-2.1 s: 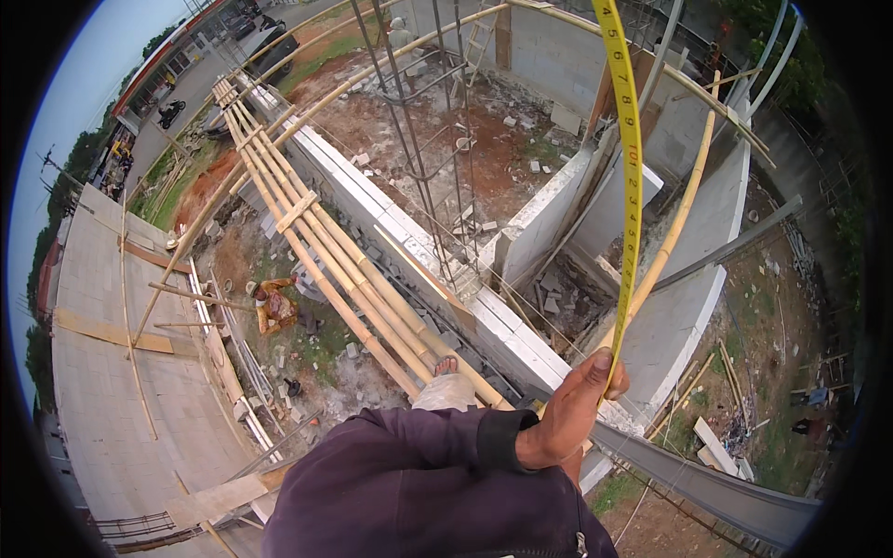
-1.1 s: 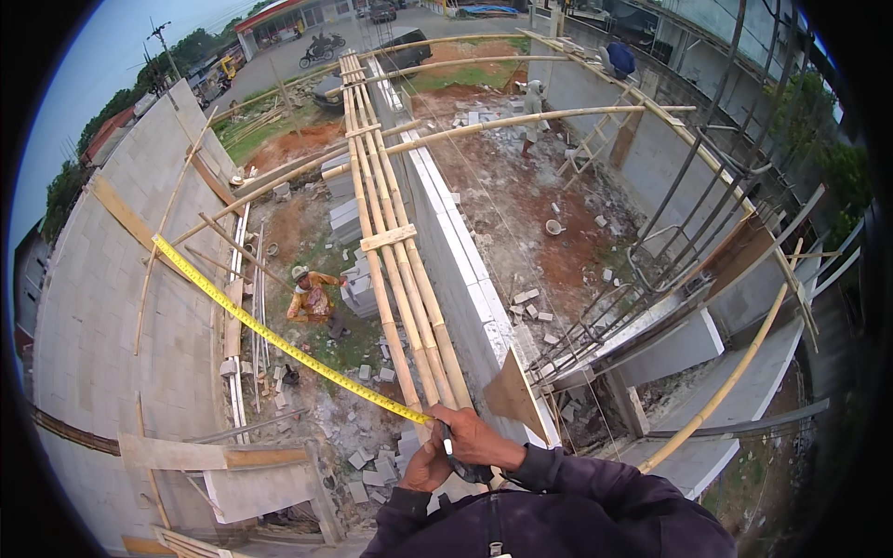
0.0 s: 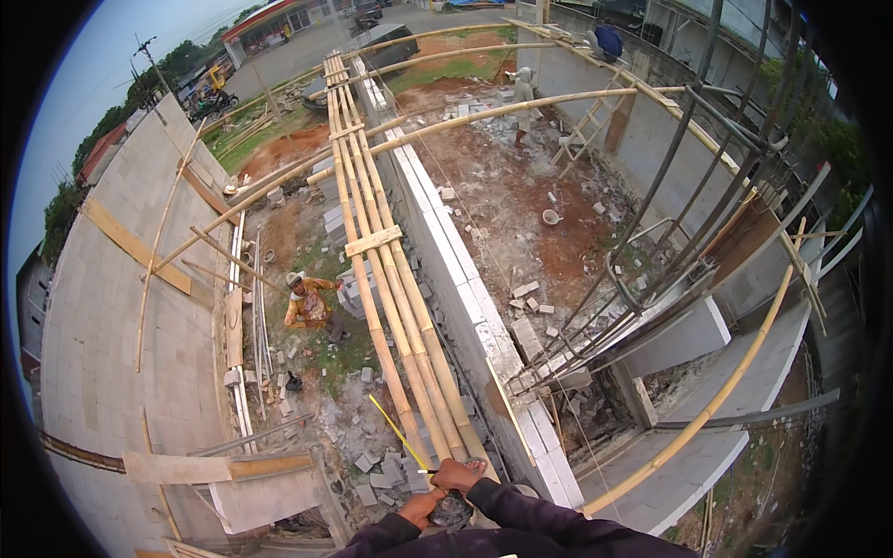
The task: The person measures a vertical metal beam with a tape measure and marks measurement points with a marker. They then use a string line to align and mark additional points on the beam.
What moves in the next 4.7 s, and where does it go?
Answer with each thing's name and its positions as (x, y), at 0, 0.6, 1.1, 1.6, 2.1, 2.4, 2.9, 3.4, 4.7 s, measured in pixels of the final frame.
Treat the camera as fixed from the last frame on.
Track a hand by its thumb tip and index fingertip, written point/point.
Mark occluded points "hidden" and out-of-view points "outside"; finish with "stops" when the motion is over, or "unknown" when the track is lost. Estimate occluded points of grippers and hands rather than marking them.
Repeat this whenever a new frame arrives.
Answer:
green and black tape measure: (441, 481) (446, 475) (497, 521) outside outside outside stops
black marker with white ends: (430, 472) (444, 472) (515, 518) outside outside outside outside outside outside
left hand: (447, 490)/(453, 497) (444, 493)/(426, 490) (505, 511)/(488, 502) outside outside outside outside outside outside
right hand: (433, 479)/(443, 479) (433, 476)/(443, 474) (501, 516)/(507, 507) outside outside outside outside outside outside

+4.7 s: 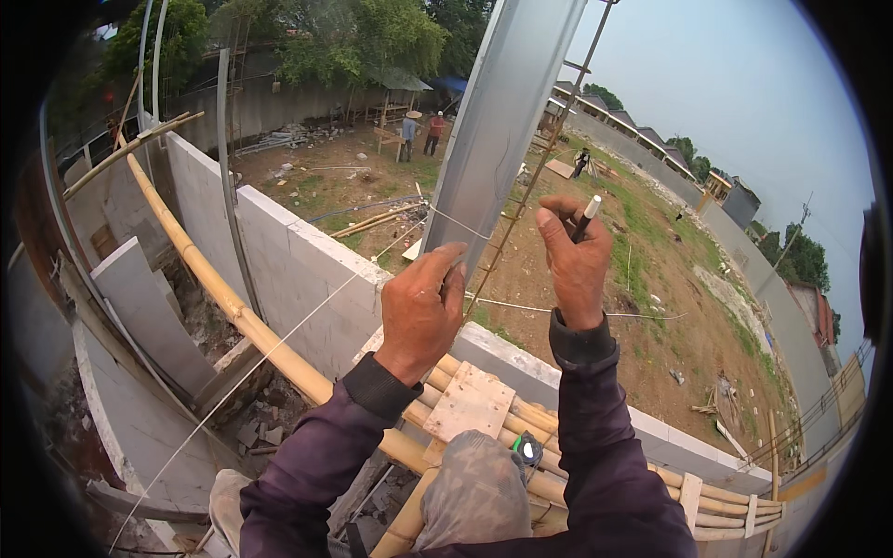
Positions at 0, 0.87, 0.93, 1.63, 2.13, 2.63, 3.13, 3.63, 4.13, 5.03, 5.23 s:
black marker with white ends: (583, 223) (574, 239) (566, 220) hidden hidden hidden hidden (424, 327) (433, 318) (445, 310) (460, 314)
thin white string line: (458, 223) (494, 238) (486, 236) (274, 362) (300, 380) (327, 398) (367, 351) (366, 368) (382, 375) (391, 368) (395, 365)
left hand: (457, 264)/(457, 245) (519, 276)/(523, 272) (481, 279)/(484, 275) (410, 153)/(422, 166) unknown
right hand: (542, 214)/(542, 206) (540, 211)/(532, 207) (541, 193)/(532, 195) unknown

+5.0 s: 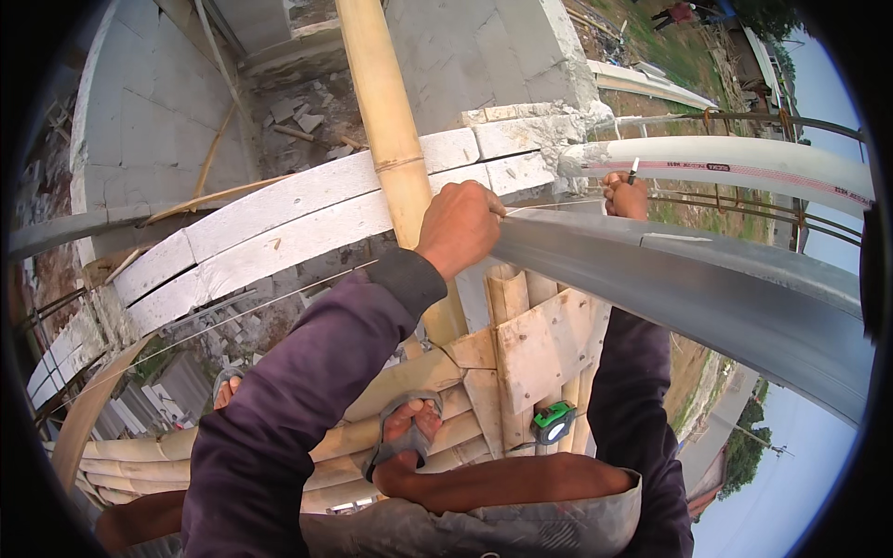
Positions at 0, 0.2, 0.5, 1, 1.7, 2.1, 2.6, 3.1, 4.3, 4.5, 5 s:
black marker with white ends: (631, 176) (645, 202) (626, 300) (569, 294) (434, 279) (624, 243) (603, 175) (542, 309) (563, 290) (570, 286) (569, 275)
thin white string line: (544, 206) (554, 211) (502, 216) (508, 324) (410, 258) (488, 208) (579, 176) (523, 259) (513, 238) (517, 235) (545, 257)
left hand: (484, 217)/(497, 215) (487, 218)/(494, 213) (484, 217)/(492, 207) (518, 333)/(523, 312) (361, 212)/(360, 224) (463, 73)/(463, 78) (582, 179)/(579, 180) (523, 219)/(497, 222) (498, 191)/(485, 189) (504, 193)/(491, 188) (560, 256)/(528, 246)
right hand: (609, 174)/(606, 180) (624, 202)/(619, 208) (610, 286)/(601, 289) (493, 346)/(489, 332) (452, 293)/(444, 279) (610, 244)/(611, 225) (590, 179)/(585, 183) (526, 305)/(515, 306) (532, 265)/(553, 268) (540, 258)/(563, 264) (547, 248)/(583, 259)

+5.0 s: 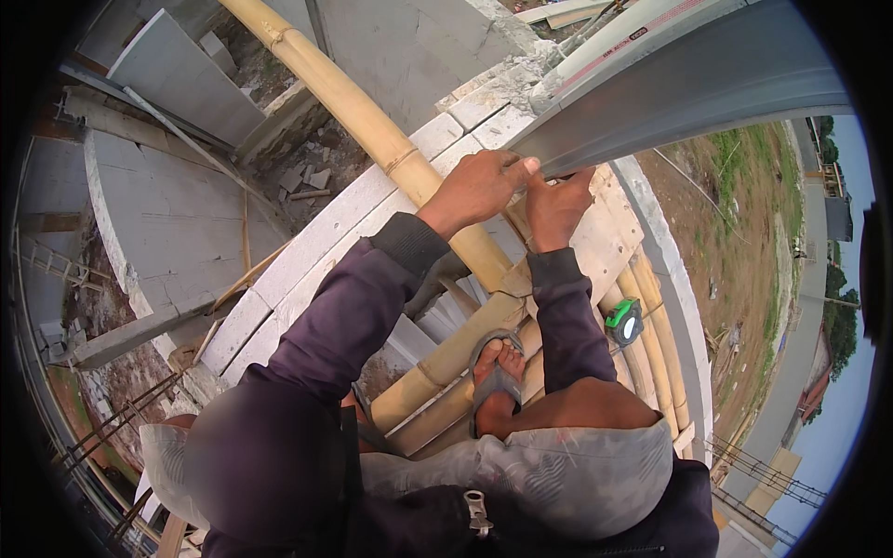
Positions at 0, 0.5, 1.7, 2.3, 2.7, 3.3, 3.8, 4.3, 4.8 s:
black marker with white ends: (562, 177) (580, 189) hidden hidden hidden hidden hidden hidden hidden
left hand: (535, 159)/(517, 170) (565, 144)/(545, 168) unknown
right hand: (533, 164)/(567, 160) (543, 197)/(582, 168) unknown

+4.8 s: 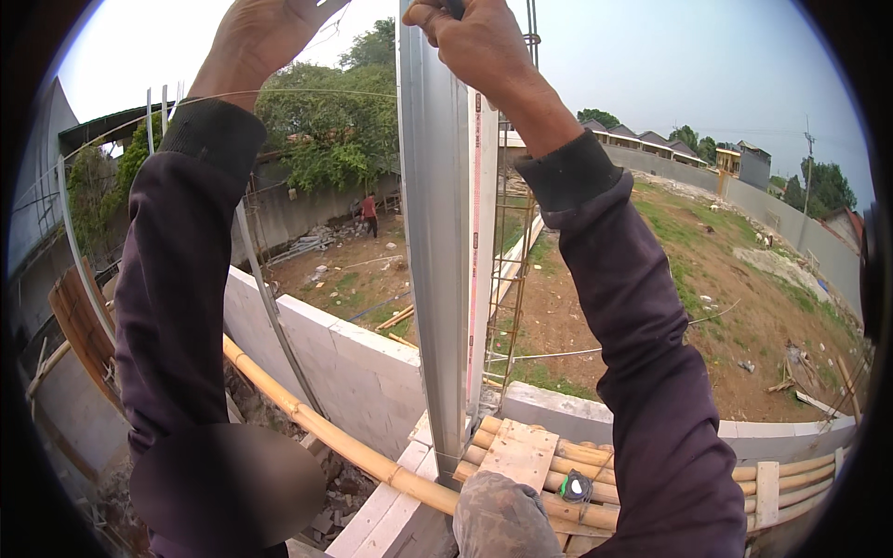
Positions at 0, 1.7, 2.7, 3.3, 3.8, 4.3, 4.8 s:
black marker with white ends: (453, 7) hidden (470, 351) (485, 347) (488, 347) (530, 383) (575, 422)
thin white string line: (391, 92) (426, 456) (437, 438) (460, 409) (464, 405) (460, 412) (439, 420)
left hand: outside (411, 466)/(409, 468) (449, 425)/(435, 412) (444, 418)/(438, 407) stops

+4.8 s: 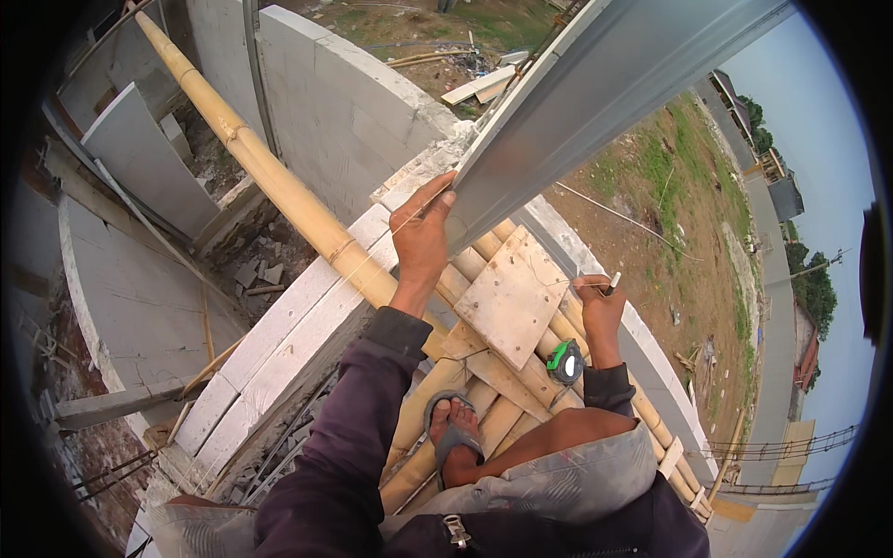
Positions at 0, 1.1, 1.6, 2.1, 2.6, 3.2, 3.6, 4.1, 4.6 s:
black marker with white ends: (610, 286) (510, 346) (469, 316) (522, 357) (518, 311) (512, 223) (496, 225) (440, 111) (605, 281)
thin white string line: (444, 193) (462, 341) (438, 286) (449, 367) (442, 357) (410, 342) (327, 178) (386, 61) (538, 228)
left hand: (454, 195)/(452, 173) (453, 327)/(470, 361) (427, 279)/(419, 288) (433, 297)/(435, 312) (385, 410)/(390, 421) (317, 529)/(304, 502) (165, 150)/(154, 162) (369, 29)/(359, 29) (422, 108)/(414, 100)
right hand: (578, 281)/(579, 283) (458, 355)/(460, 358) (422, 325)/(415, 316) (501, 379)/(466, 359) (489, 313)/(483, 306) (475, 221)/(490, 203) (469, 223)/(481, 204) (429, 87)/(410, 102) (595, 256)/(583, 255)

